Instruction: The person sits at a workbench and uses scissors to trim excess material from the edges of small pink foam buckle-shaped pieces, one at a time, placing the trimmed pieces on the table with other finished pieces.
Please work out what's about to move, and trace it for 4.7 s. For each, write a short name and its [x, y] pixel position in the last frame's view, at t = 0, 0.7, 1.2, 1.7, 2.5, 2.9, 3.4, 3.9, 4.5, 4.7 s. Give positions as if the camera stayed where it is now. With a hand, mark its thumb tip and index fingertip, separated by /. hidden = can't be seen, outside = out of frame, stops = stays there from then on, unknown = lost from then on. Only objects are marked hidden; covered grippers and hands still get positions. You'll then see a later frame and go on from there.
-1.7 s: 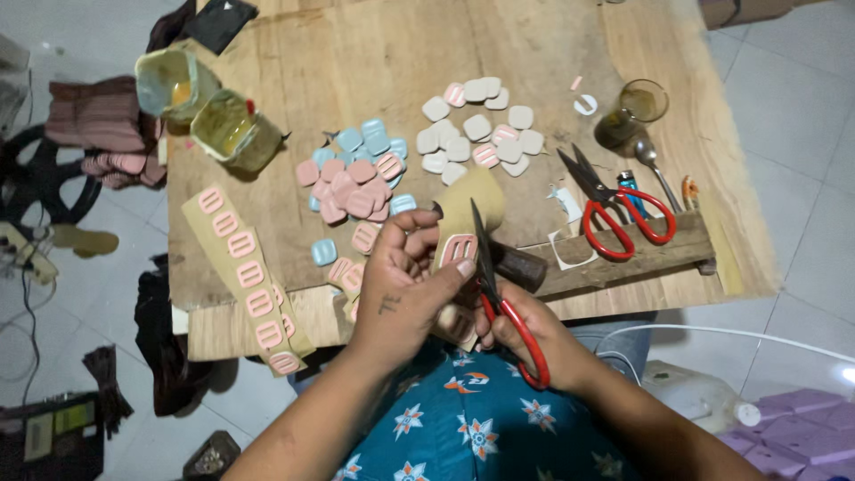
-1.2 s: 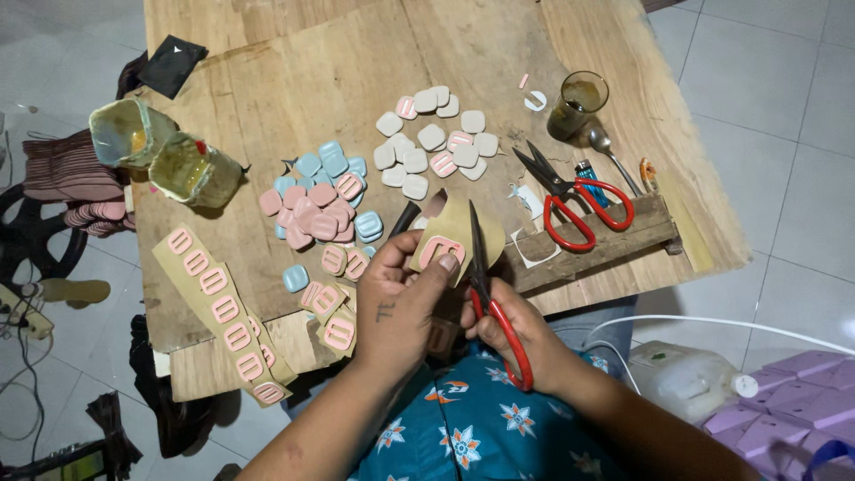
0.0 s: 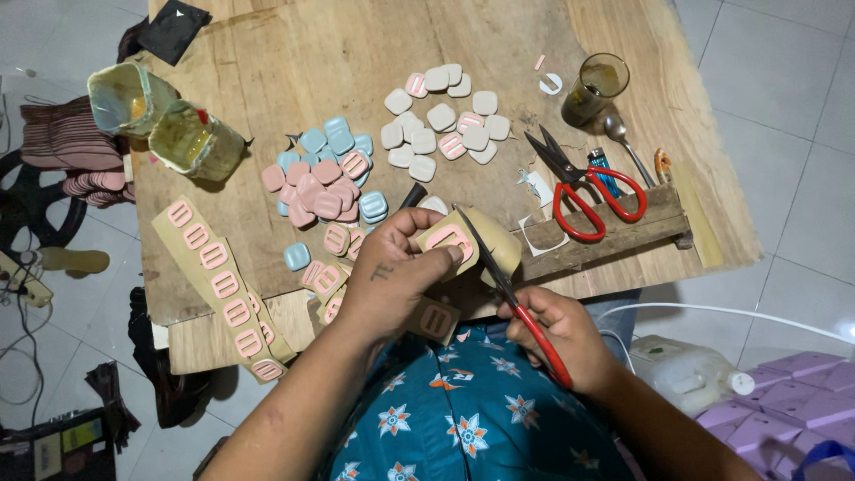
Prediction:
red-handled scissors: [512, 297] [514, 285] [526, 279] [590, 238] [496, 300] [502, 301] [503, 303] [505, 297] [495, 303] [502, 307]
pink buckle piece on tan backing: [449, 246] [473, 255] [465, 241] [442, 236] [440, 278] [439, 279] [431, 272] [423, 264] [441, 279] [434, 276]
pink and tan offcut sheet: [494, 243] [531, 266] [531, 249] [504, 204] stops
left hand: [457, 250]/[455, 228] [483, 257]/[495, 250] [468, 244]/[481, 243] [446, 240]/[443, 228] [451, 279]/[456, 273] [450, 283]/[455, 276] [436, 275]/[446, 264] [433, 267]/[434, 253] [451, 286]/[455, 271] [441, 281]/[451, 271]
right hand: [510, 329]/[503, 316] [515, 317]/[493, 304] [525, 314]/[517, 293] [599, 261]/[565, 252] [493, 337]/[485, 308] [499, 336]/[492, 308] [508, 338]/[497, 318] [509, 334]/[502, 314] [493, 335]/[483, 311] [501, 336]/[492, 318]

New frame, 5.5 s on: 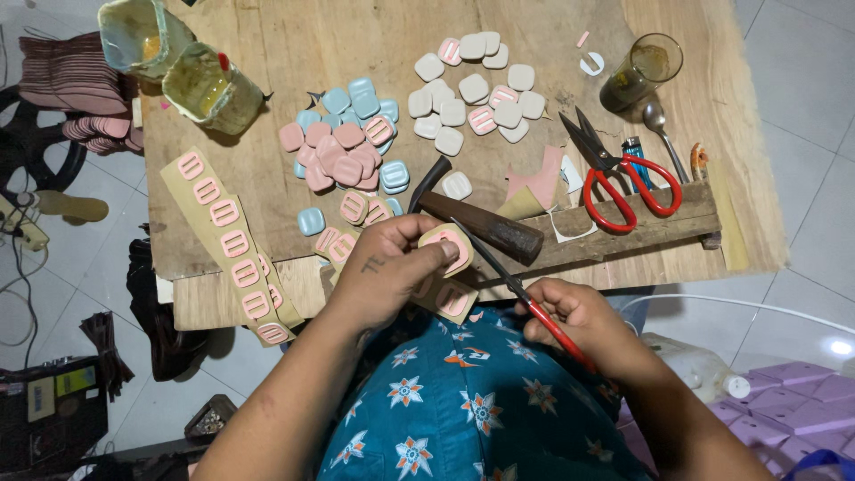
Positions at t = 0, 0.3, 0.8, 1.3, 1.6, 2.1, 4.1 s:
red-handled scissors: [522, 294] [512, 296] [522, 303] [547, 281] [577, 232] [533, 169] [579, 221]
pink buckle piece on tan backing: [446, 249] [458, 269] [454, 278] [368, 200] [369, 193] [372, 180] [372, 180]
left hand: [452, 251]/[458, 247] [465, 271]/[467, 271] [459, 283]/[464, 282] [373, 192]/[371, 179] [386, 176]/[367, 148] [450, 250]/[447, 219] outside
right hand: [523, 333]/[521, 313] [512, 333]/[501, 303] [529, 336]/[523, 320] [534, 309]/[542, 289] [555, 254]/[585, 236] [537, 199]/[553, 170] [547, 249]/[565, 222]

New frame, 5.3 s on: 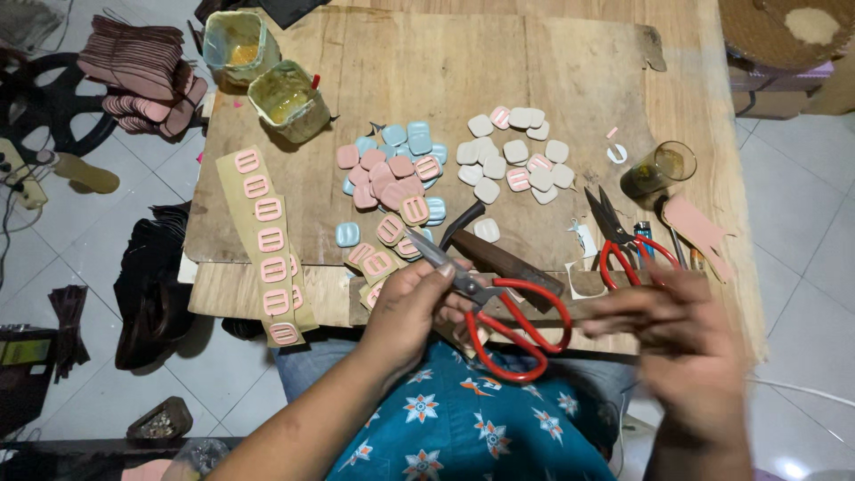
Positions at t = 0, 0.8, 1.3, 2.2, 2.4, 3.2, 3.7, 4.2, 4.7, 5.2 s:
red-handled scissors: [481, 294] [466, 331] [449, 323] [489, 292] [494, 298] [483, 331] [497, 317] [486, 319] [484, 289] [479, 272]
pink buckle piece on tan backing: [374, 294] [374, 294] [374, 294] [374, 294] [374, 294] [374, 294] [374, 294] [394, 300] [432, 292] [428, 269]
left hand: [445, 269]/[467, 270] [438, 302]/[458, 308] [418, 296]/[439, 303] [455, 262]/[476, 272] [462, 270]/[485, 280] [453, 310]/[469, 312] [412, 305]/[393, 275] [402, 309]/[387, 271] [435, 302]/[430, 269] [433, 270]/[428, 252]

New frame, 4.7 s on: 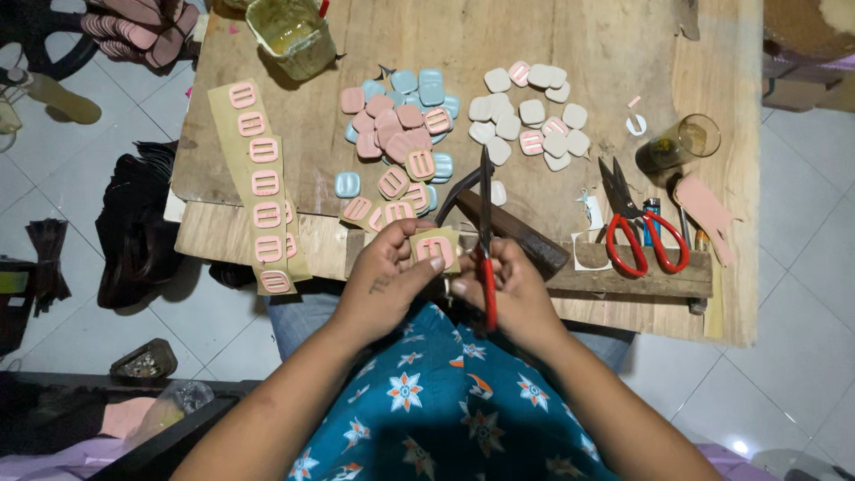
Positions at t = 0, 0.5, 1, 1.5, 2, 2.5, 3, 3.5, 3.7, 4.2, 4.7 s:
red-handled scissors: [485, 254] [480, 236] [550, 236] [536, 255] [599, 256] [554, 279] [555, 297] [547, 287] [536, 289] [535, 292] [540, 303]
pink buckle piece on tan backing: [434, 250] [432, 226] [499, 258] [482, 247] [492, 258] [513, 248] [518, 290] [523, 243] [528, 249] [526, 248] [515, 248]
short tan strip of pink buckles: [449, 262] [454, 270] [458, 259] [497, 290] stops
left hand: [434, 262]/[432, 228] [435, 229]/[430, 210] [437, 254]/[422, 216] [484, 261]/[485, 244] [493, 269]/[504, 262] [507, 258]/[525, 255] [519, 306]/[522, 300] [513, 252]/[527, 253] [519, 255]/[532, 261] [520, 254]/[531, 257] [511, 257]/[523, 258]
right hand: [461, 286]/[476, 256] [466, 268]/[491, 244] [513, 256]/[546, 236] [511, 287]/[524, 257] [548, 275]/[575, 255] [528, 307]/[536, 273] [529, 298]/[566, 281] [534, 326]/[528, 280] [525, 323]/[516, 284] [520, 321]/[519, 287] [534, 332]/[521, 308]

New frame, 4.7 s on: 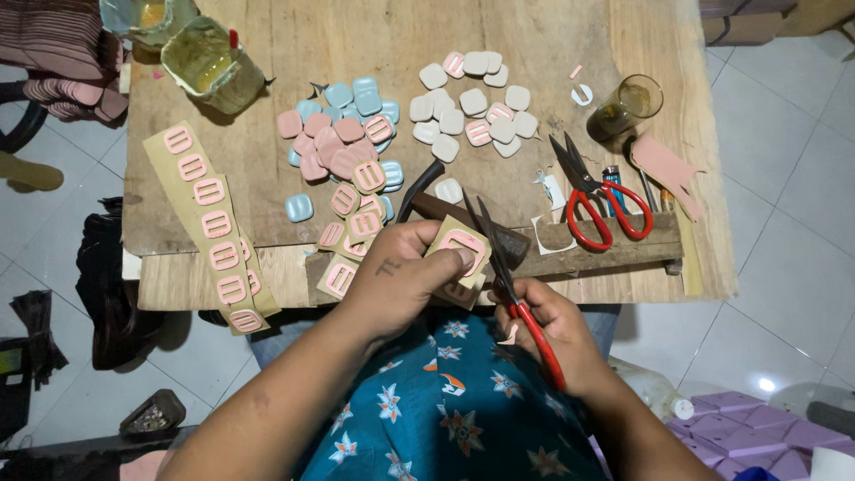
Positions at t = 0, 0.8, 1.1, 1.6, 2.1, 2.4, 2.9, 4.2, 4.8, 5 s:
red-handled scissors: [512, 294] [516, 294] [512, 291] [515, 296] [522, 297] [508, 296] [514, 302] [545, 258] [548, 258] [554, 263]
pink buckle piece on tan backing: [460, 251] [474, 254] [475, 257] [468, 253] [463, 250] [469, 261] [465, 267] [474, 294] [481, 303] [472, 295]
left hand: [468, 257]/[482, 254] [477, 262]/[481, 252] [481, 269]/[488, 259] [473, 262]/[485, 250] [464, 259]/[467, 240] [471, 265]/[481, 253] [464, 268]/[482, 261] [480, 308]/[478, 299] [484, 306]/[496, 295] [480, 302]/[485, 294]
right hand: [509, 326]/[495, 302] [510, 331]/[498, 297] [506, 324]/[495, 299] [512, 329]/[501, 306] [514, 331]/[508, 309] [503, 330]/[496, 304] [514, 337]/[502, 315] [503, 300]/[525, 272] stops

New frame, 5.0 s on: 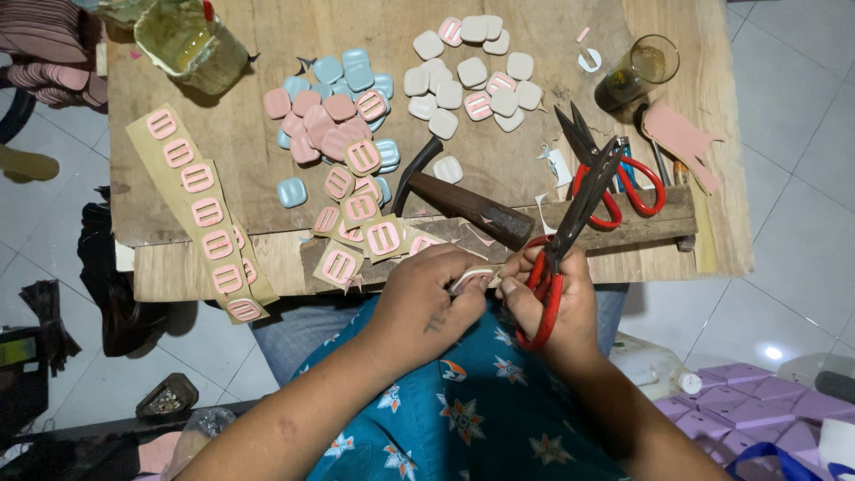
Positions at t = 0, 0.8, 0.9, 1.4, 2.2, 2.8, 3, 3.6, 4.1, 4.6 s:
red-handled scissors: [560, 243] [556, 250] [555, 250] [568, 258] [566, 263] [492, 279] [494, 277] [505, 287] [521, 280] [511, 277]
pink buckle piece on tan backing: [474, 279] [477, 287] [479, 289] [502, 292] [465, 295] [453, 248] [452, 248] [445, 250] [418, 229] [367, 171]
left hand: [482, 287]/[487, 279] [483, 298]/[493, 287] [483, 300]/[493, 288] [494, 315]/[508, 284] [477, 299]/[485, 287] [460, 251]/[471, 250] [459, 247]/[470, 244] [451, 251]/[463, 252] [424, 227]/[423, 202] [388, 240]/[376, 203]
right hand: [509, 285]/[530, 253] [504, 291]/[515, 264] [504, 292]/[516, 264] [506, 291]/[535, 265] [532, 266]/[560, 246] [488, 316]/[477, 290] [491, 313]/[478, 287] [506, 327]/[496, 302] [519, 310]/[512, 299] [508, 306]/[504, 291]

